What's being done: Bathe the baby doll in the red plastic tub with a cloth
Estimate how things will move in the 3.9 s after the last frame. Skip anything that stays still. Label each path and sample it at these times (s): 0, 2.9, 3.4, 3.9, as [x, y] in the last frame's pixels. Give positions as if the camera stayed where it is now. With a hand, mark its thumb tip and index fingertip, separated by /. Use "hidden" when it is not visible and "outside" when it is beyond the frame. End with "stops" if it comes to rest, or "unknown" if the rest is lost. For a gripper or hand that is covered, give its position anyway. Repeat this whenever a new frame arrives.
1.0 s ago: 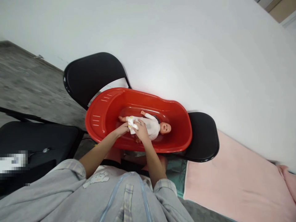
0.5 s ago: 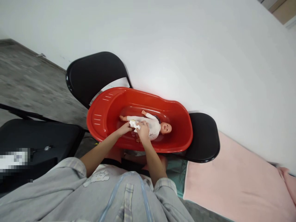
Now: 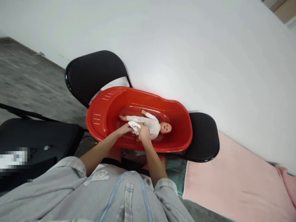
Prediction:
small white cloth: [135, 126] [145, 140] [150, 119] [138, 113]
left hand: [138, 130]/[138, 125] [126, 111]/[124, 112] [137, 117]/[135, 108] [142, 121]/[141, 113]
right hand: [137, 126]/[137, 123] [149, 146]/[146, 142] [153, 121]/[150, 120] [139, 118]/[141, 110]

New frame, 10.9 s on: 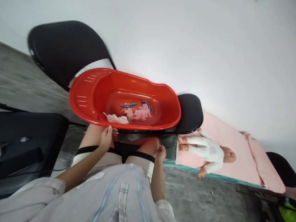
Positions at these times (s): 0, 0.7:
red plastic tub: [126, 101] [133, 102]
left hand: [112, 125]/[114, 129] [115, 118]/[116, 119]

